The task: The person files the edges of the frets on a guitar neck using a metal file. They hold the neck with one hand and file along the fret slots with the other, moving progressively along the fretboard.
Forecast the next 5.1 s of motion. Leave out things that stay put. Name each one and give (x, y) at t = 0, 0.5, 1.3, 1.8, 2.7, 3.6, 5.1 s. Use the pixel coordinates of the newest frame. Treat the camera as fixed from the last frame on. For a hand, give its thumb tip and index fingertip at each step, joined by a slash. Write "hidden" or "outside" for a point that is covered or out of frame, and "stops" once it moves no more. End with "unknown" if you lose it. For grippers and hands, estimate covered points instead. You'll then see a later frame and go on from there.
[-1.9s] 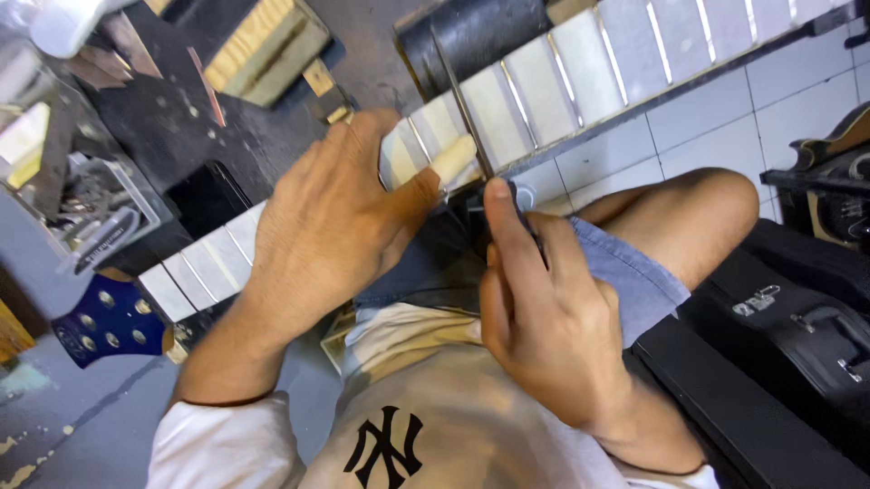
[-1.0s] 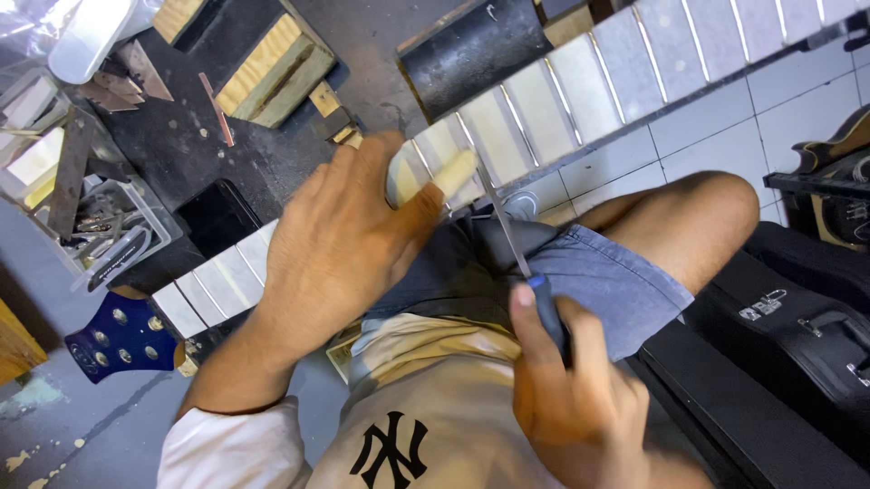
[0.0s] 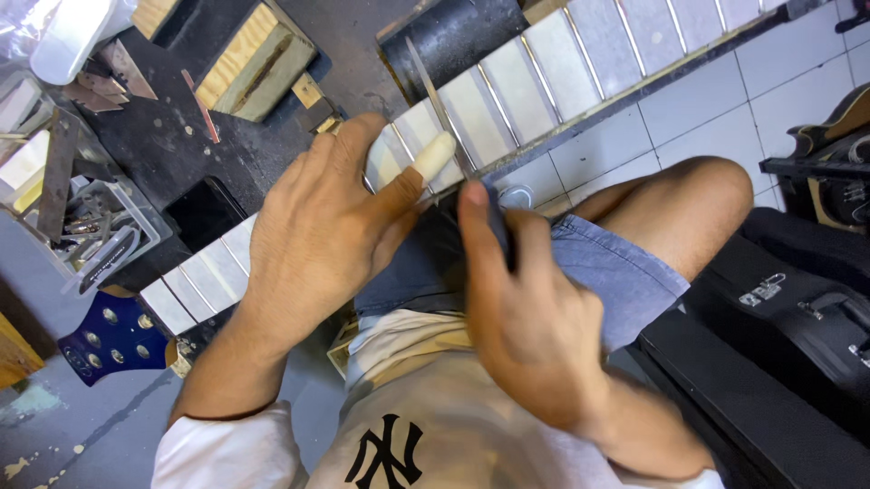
metal file with black and blue handle: (469, 174) (502, 222) (511, 215) (495, 200) (482, 171) (475, 162) (519, 253)
left hand: (414, 205)/(417, 166) (445, 182)/(391, 133) (424, 200)/(414, 175) (415, 199)/(432, 151) (418, 191)/(420, 162) (417, 205)/(421, 158) (406, 196)/(448, 174)
right hand: (491, 275)/(477, 190) (521, 306)/(515, 235) (556, 265)/(543, 221) (536, 269)/(516, 218) (514, 244)/(492, 179) (514, 231)/(494, 171) (542, 315)/(541, 266)

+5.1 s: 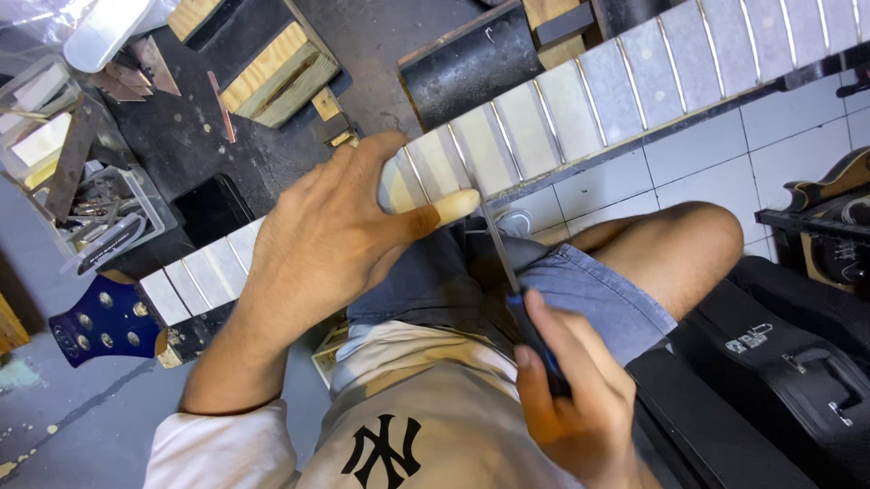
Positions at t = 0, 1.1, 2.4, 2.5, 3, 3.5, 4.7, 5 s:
metal file with black and blue handle: (514, 285) (508, 253) (523, 303) (509, 278) (487, 205) (495, 222) (509, 270) (485, 200)
left hand: (412, 219)/(453, 203) (430, 221)/(434, 217) (426, 222)/(436, 210) (427, 225)/(442, 206) (423, 214)/(414, 185) (425, 213)/(411, 194) (423, 222)/(422, 219) (419, 215)/(419, 207)
right hand: (530, 347)/(534, 300) (526, 315)/(532, 263) (542, 362)/(541, 317) (531, 342)/(527, 282) (514, 269)/(508, 203) (511, 302)/(512, 229) (532, 341)/(531, 279) (510, 263)/(502, 197)

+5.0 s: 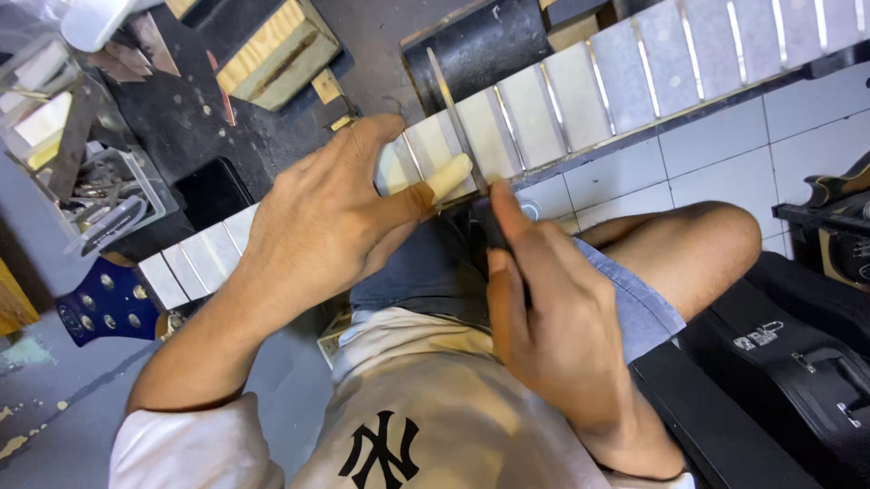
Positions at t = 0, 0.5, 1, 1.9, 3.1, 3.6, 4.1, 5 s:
metal file with black and blue handle: (483, 190) (505, 263) (502, 251) (500, 228) (494, 235) (515, 290) (512, 294) (486, 228)
left hand: (416, 204)/(416, 196) (382, 220)/(437, 204) (416, 208)/(423, 204) (419, 212)/(416, 212) (420, 204)/(408, 136) (389, 207)/(469, 190) (408, 216)/(442, 199) (420, 215)/(425, 201)
right hand: (507, 255)/(501, 186) (527, 324)/(525, 269) (517, 311)/(520, 253) (521, 287)/(520, 228) (496, 308)/(508, 246) (527, 350)/(529, 313) (525, 358)/(525, 318) (495, 302)/(473, 250)

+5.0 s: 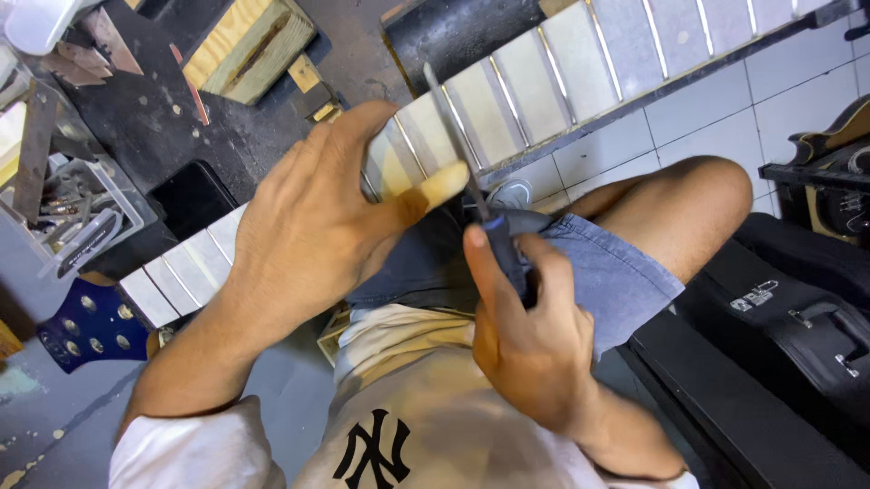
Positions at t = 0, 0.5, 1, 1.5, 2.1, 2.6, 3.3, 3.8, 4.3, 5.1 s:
metal file with black and blue handle: (485, 213) (521, 278) (509, 247) (481, 180) (613, 202) (606, 228) (534, 245) (499, 253) (514, 261) (488, 198)
left hand: (417, 205)/(421, 189) (444, 191)/(391, 125) (445, 190)/(397, 127) (424, 180)/(390, 109) (422, 205)/(399, 167) (445, 200)/(426, 124) (432, 203)/(421, 205) (411, 192)/(420, 209) (407, 209)/(450, 182) (407, 198)/(463, 159)
right hand: (501, 289)/(474, 237) (537, 335)/(522, 305) (525, 330)/(510, 265) (493, 281)/(477, 193) (599, 283)/(637, 223) (596, 295)/(636, 236) (546, 318)/(565, 251) (518, 321)/(521, 272) (521, 331)/(526, 285) (489, 294)/(490, 218)

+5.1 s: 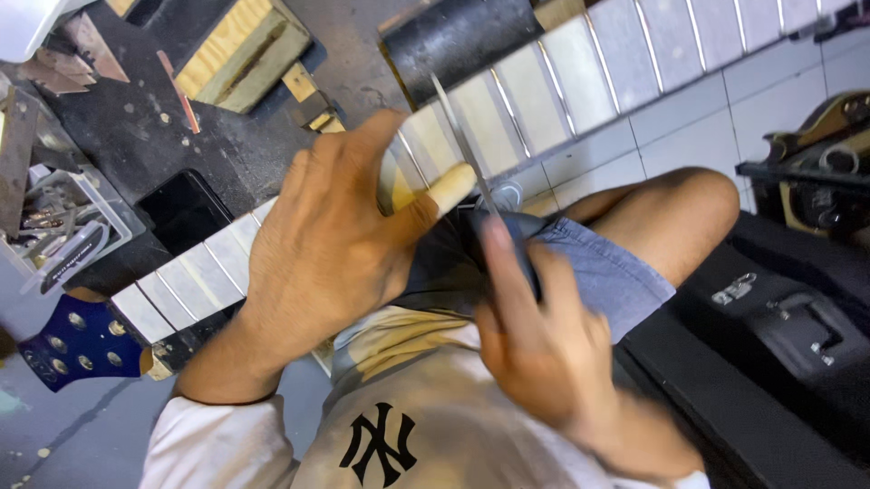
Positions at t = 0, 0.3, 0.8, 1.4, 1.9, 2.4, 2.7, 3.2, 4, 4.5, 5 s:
metal file with black and blue handle: (491, 206) (518, 274) (491, 216) (615, 248) (517, 267) (498, 216) (526, 275) (514, 256) (537, 253) (523, 267) (514, 255)
left hand: (414, 209)/(472, 171) (416, 202)/(448, 177) (433, 201)/(428, 157) (474, 211)/(431, 128) (424, 212)/(429, 207) (409, 207)/(429, 187) (401, 209)/(436, 187) (394, 212)/(439, 173) (480, 213)/(396, 168) (441, 192)/(398, 128) (433, 187)/(395, 138)
right hand: (492, 301)/(494, 227) (536, 351)/(521, 292) (495, 314)/(485, 231) (608, 326)/(638, 272) (537, 330)/(535, 286) (498, 310)/(496, 238) (541, 346)/(525, 297) (517, 335)/(513, 266) (554, 326)/(569, 273) (537, 330)/(538, 288) (523, 330)/(530, 268)

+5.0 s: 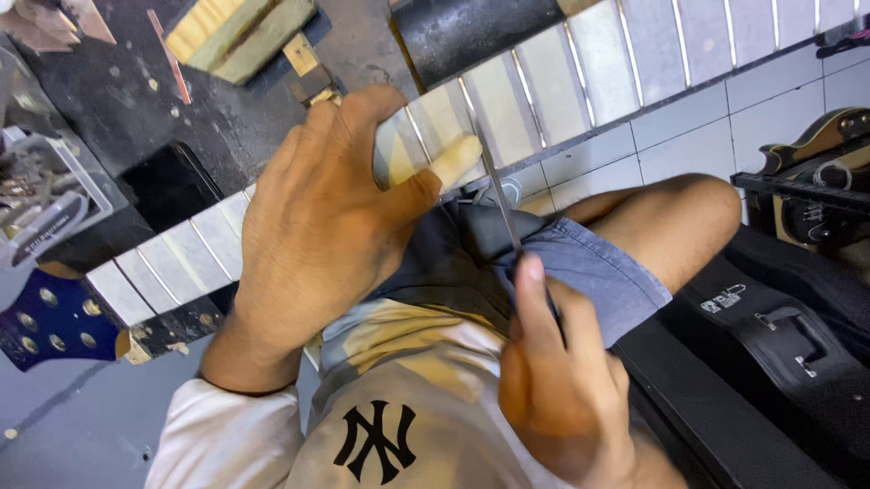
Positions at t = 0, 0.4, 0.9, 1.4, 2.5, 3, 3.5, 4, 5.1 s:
metal file with black and blue handle: (518, 247) (521, 259) (498, 198) (605, 232) (534, 276) (537, 268) (538, 270) (540, 265) (493, 173)
left hand: (437, 171)/(398, 117) (442, 183)/(432, 145) (429, 165)/(394, 99) (421, 174)/(465, 134) (423, 178)/(468, 180) (446, 177)/(413, 189) (451, 175)/(414, 193) (453, 176)/(431, 147) (453, 178)/(432, 160)
right hand: (524, 326)/(535, 261) (533, 330)/(519, 272) (518, 298)/(498, 215) (612, 314)/(641, 248) (553, 342)/(559, 291) (555, 339)/(555, 281) (560, 335)/(559, 275) (572, 341)/(562, 273) (505, 264)/(499, 186)

